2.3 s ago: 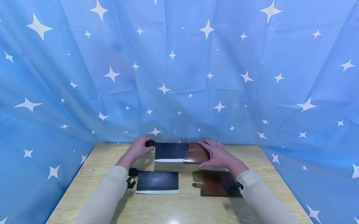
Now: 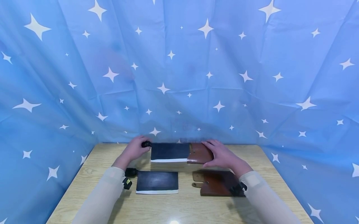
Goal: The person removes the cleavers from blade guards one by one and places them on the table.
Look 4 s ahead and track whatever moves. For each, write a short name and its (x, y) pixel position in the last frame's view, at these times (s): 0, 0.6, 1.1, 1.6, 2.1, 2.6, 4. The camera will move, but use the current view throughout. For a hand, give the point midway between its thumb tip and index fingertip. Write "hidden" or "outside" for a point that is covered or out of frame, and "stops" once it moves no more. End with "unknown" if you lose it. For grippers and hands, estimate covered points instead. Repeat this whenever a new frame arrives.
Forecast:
black cleaver: (165, 152) (164, 151) (162, 151) (160, 152) (158, 153) (156, 155) (154, 157)
brown leather blade guard: (202, 153) (203, 153) (204, 153) (207, 153) (210, 154) (212, 155) (212, 157)
left hand: (155, 145) (154, 145) (152, 145) (150, 145) (147, 147) (146, 148) (146, 151)
right hand: (206, 154) (207, 154) (209, 154) (212, 154) (215, 154) (217, 156) (216, 158)

